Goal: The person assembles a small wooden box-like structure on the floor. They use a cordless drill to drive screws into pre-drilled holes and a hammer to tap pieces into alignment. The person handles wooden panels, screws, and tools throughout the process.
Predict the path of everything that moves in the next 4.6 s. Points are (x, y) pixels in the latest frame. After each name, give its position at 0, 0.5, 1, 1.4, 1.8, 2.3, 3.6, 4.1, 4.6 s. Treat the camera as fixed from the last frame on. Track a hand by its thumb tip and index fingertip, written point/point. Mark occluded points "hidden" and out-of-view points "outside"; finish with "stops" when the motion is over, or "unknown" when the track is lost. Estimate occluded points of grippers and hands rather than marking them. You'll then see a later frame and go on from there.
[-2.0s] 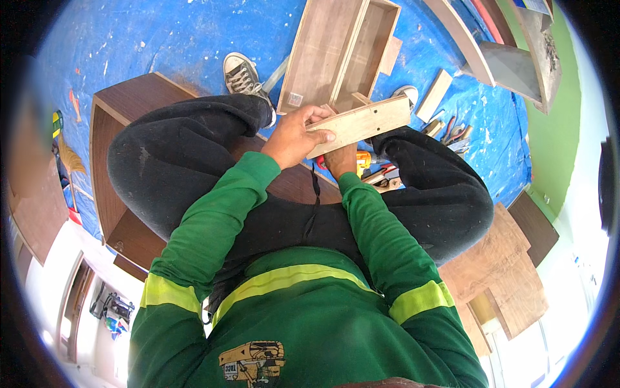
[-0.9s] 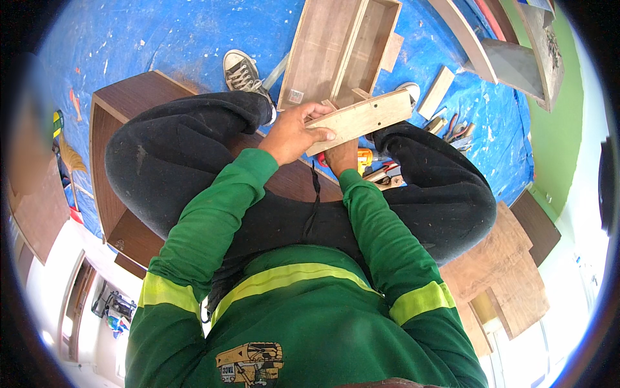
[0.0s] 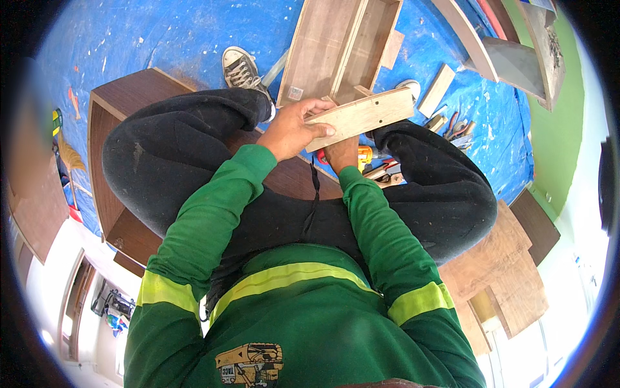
plywood strip with two short dividers: (360, 117) (359, 116) (360, 114) (357, 112) (352, 100) (271, 116) (366, 110) (359, 112) (361, 112)
left hand: (332, 132)/(330, 108) (329, 130)/(324, 101) (330, 126)/(317, 96) (328, 125)/(323, 96) (322, 113)/(321, 93) (281, 98)/(288, 84) (334, 122)/(331, 104) (333, 127)/(328, 105) (336, 126)/(326, 99)
right hand: (320, 126)/(321, 114) (319, 126)/(321, 113) (326, 132)/(332, 123) (405, 167)/(410, 148) (497, 235)/(500, 223) (394, 180)/(392, 178) unknown

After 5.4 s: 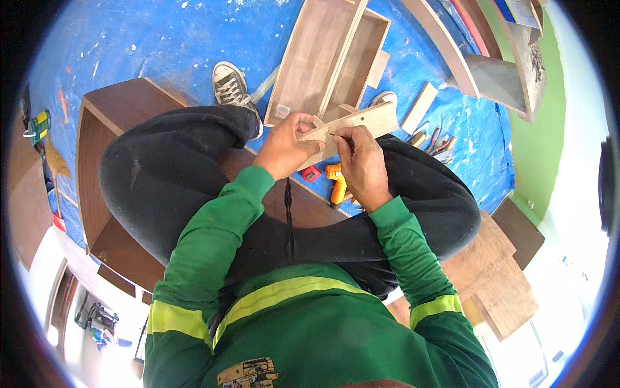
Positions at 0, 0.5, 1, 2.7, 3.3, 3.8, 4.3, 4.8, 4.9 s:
plywood strip with two short dividers: (351, 124) (348, 127) (348, 127) (370, 121) (380, 110) (372, 101) (326, 126) (329, 111) (320, 108)
small dark screw: (332, 134) (334, 136) (329, 137) hidden hidden hidden (319, 114) hidden hidden
left hand: (322, 146)/(311, 120) (320, 150)/(308, 125) (319, 149)/(306, 124) (327, 137)/(327, 115) (327, 123)/(326, 111) (320, 120)/(324, 107) (316, 121)/(319, 111) (299, 121)/(303, 111) (293, 119)/(297, 110)
right hand: (338, 141)/(343, 136) (344, 143)/(346, 137) (332, 145)/(339, 142) (329, 130)/(337, 129) (326, 120)/(343, 108) (318, 113)/(337, 107) (335, 126)/(361, 114) (425, 201)/(423, 203) (387, 193)/(389, 195)

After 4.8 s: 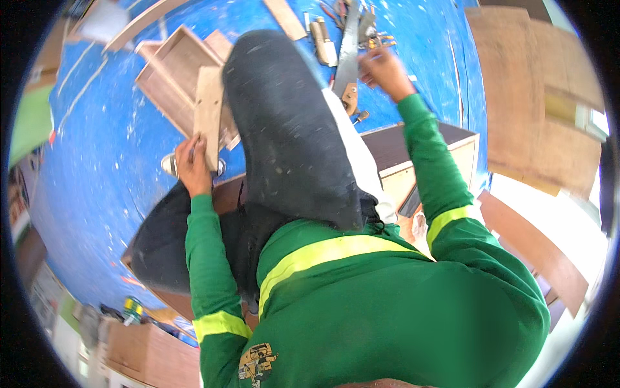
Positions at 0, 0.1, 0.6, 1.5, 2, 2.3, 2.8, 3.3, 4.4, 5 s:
plywood strip with two short dividers: (208, 114) (204, 120) (207, 116) (213, 107) (219, 125) (219, 126) (219, 125) (221, 123) (217, 103) (218, 107)
orange cordless drill: (278, 139) (278, 139) (306, 114) (114, 346) (165, 152) (165, 159) (163, 161) (156, 185) (123, 188) (124, 181)
small dark screw: hidden hidden hidden (205, 144) (203, 138) (204, 138) (203, 136) (206, 130) (218, 126) (220, 131)
left hand: (201, 142)/(198, 135) (198, 147)/(195, 139) (194, 161)/(191, 154) (209, 131)/(205, 125) (209, 130)/(204, 124) (209, 128)/(206, 123) (209, 127)/(205, 122) (213, 125)/(208, 119) (222, 134)/(210, 130) (221, 138)/(213, 137)
right hand: (359, 59)/(364, 61) (342, 90)/(350, 88) (305, 135)/(316, 121) (387, 70)/(365, 36) (215, 126)/(206, 112) (216, 124)/(208, 111) (215, 124)/(208, 111) (211, 128)/(202, 120) (240, 135)/(223, 125) (225, 158)/(218, 136)

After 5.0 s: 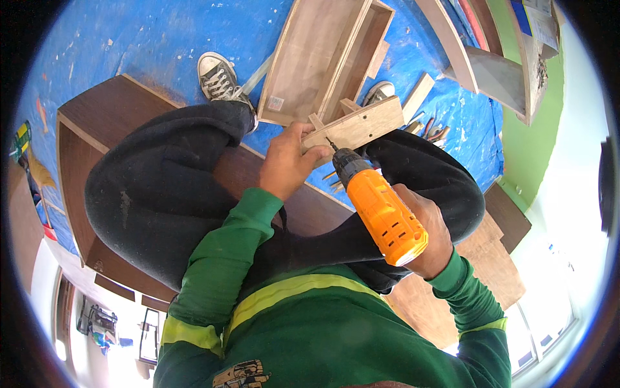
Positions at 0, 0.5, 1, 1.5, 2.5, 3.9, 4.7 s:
plywood strip with two short dividers: (355, 127) (358, 125) (358, 127) (359, 126) (361, 127) (395, 72) (480, 179)
orange cordless drill: (380, 210) (388, 204) (394, 201) (396, 197) (395, 192) (435, 261) (394, 258)
left hand: (326, 149)/(311, 129) (331, 147)/(315, 127) (331, 147)/(315, 127) (329, 148)/(315, 127) (329, 148)/(313, 123) (361, 141)/(348, 92) (446, 198)/(436, 169)
right hand: (374, 228)/(384, 204) (378, 227)/(388, 204) (384, 229)/(386, 191) (384, 227)/(385, 193) (385, 215)/(384, 183) (419, 256)/(437, 249) (385, 264)/(399, 263)

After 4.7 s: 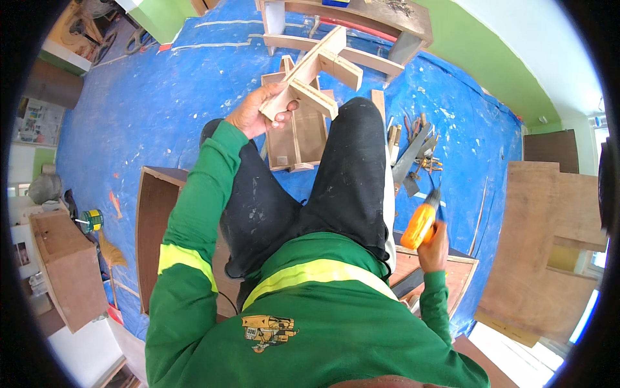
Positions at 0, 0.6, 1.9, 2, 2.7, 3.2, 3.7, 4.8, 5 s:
plywood strip with two short dividers: (310, 72) (335, 81) (303, 68) (310, 71) (316, 82) (314, 82) (320, 83) (304, 46) (305, 45)
orange cordless drill: (421, 222) (423, 215) (301, 214) stops
left hand: (280, 85)/(298, 90) (304, 82)/(312, 93) (261, 58)/(279, 72) (268, 58)/(290, 72) (284, 86)/(290, 100) (285, 97)/(287, 100) (289, 94)/(289, 100) (271, 81)/(266, 45) (270, 74)/(268, 41)
right hand: (417, 233)/(430, 225) (406, 224)/(420, 222) (287, 125)/(310, 92) (284, 115)/(300, 90) (290, 119)/(291, 104) (290, 122)/(295, 107) (294, 121)/(298, 105) (312, 207)/(312, 162) (313, 217)/(306, 176)

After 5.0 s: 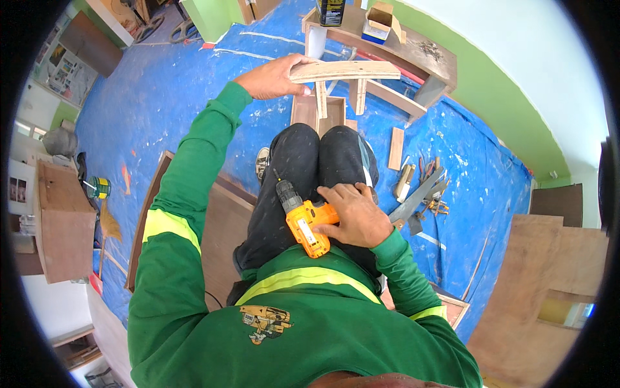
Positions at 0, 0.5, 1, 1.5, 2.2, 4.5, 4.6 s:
plywood strip with two short dividers: (343, 74) (341, 79) (340, 148) (325, 166) (321, 159) (311, 162) (317, 162)
orange cordless drill: (309, 224) (308, 222) (420, 113) (372, 149) (384, 136) (414, 128) (417, 130)
left hand: (308, 93)/(311, 63) (307, 104)/(310, 67) (311, 156)/(318, 129) (301, 176)/(306, 152) (301, 176)/(301, 151) (299, 155)/(296, 154) (301, 155)/(299, 155)
right hand: (321, 228)/(322, 190) (335, 219)/(326, 200) (390, 124)/(397, 115) (356, 152)/(363, 147) (365, 140)/(370, 136) (389, 127)/(394, 125) (389, 129)/(395, 127)

